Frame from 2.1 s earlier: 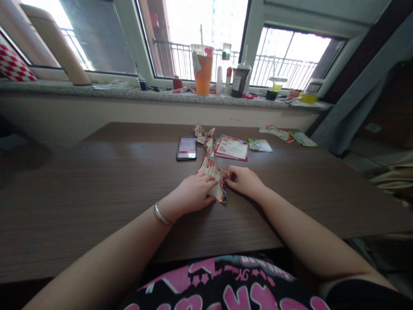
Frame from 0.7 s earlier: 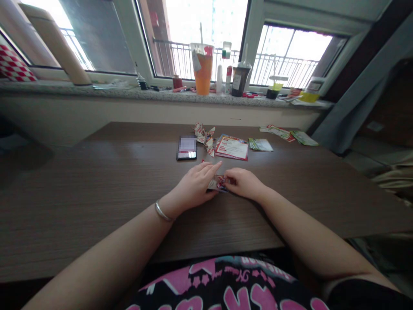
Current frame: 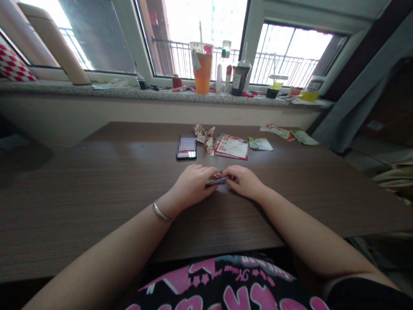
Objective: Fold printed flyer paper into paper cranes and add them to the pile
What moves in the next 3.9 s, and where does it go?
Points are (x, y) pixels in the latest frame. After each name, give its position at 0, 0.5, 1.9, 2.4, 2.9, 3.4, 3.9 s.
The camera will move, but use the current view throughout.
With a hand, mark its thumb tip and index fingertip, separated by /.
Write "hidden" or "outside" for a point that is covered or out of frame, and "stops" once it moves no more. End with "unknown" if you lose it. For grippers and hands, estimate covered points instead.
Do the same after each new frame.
partly folded printed flyer: (217, 179) (217, 175) (219, 178) (220, 178) (214, 175) (213, 176) (216, 169)
left hand: (215, 185)/(217, 176) (215, 182)/(210, 181) (217, 177)/(218, 178) (218, 178)/(218, 178) (214, 173)/(214, 173) stops
right hand: (227, 180)/(222, 181) (224, 181)/(220, 179) (220, 181)/(222, 181) (222, 180)/(222, 181) (223, 175)/(221, 175) (224, 173)/(223, 173) (227, 170)/(227, 171)

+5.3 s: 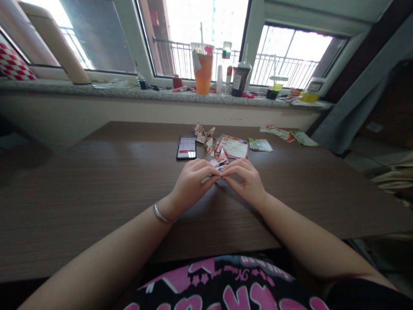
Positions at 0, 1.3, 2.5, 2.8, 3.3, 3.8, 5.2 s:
left hand: (220, 177)/(219, 176) (216, 178)/(214, 179) (213, 179)/(210, 184) (213, 179)/(210, 185) (217, 179)/(214, 181) (218, 179)/(214, 182) (210, 169)/(211, 167)
right hand: (223, 176)/(222, 178) (221, 177)/(218, 178) (224, 176)/(223, 177) (225, 175)/(223, 177) (222, 178)/(220, 179) (223, 178)/(221, 180) (229, 172)/(227, 167)

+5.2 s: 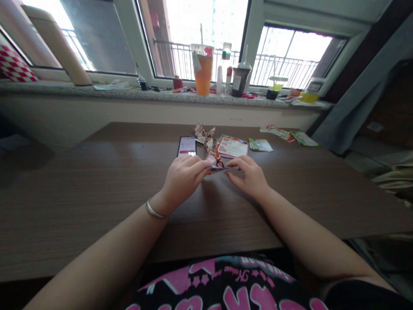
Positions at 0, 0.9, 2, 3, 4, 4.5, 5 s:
partly folded printed flyer: (216, 164) (211, 170) (217, 165) (217, 171) (217, 172) stops
left hand: (210, 169)/(211, 167) (210, 179)/(213, 164) (208, 181)/(206, 173) (216, 185)/(216, 188) (212, 181)/(211, 165) (212, 181)/(212, 164) (212, 182)/(215, 172)
right hand: (229, 172)/(227, 167) (229, 173)/(227, 173) (225, 173)/(230, 154) (224, 173)/(225, 158) (224, 175)/(225, 160) (224, 176)/(225, 165) (224, 177)/(224, 168)

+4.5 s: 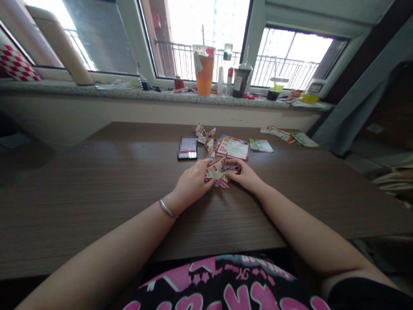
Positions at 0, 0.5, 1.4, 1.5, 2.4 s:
partly folded printed flyer: (219, 171) (219, 173) (214, 180) (212, 183) (210, 186)
left hand: (214, 180)/(214, 163) (214, 181)/(217, 171) (210, 173)/(207, 173) (208, 173)/(203, 170) (202, 175)/(204, 168)
right hand: (225, 175)/(226, 164) (225, 175)/(225, 167) (222, 180)/(221, 174) (222, 182)/(219, 176) (222, 183)/(217, 178)

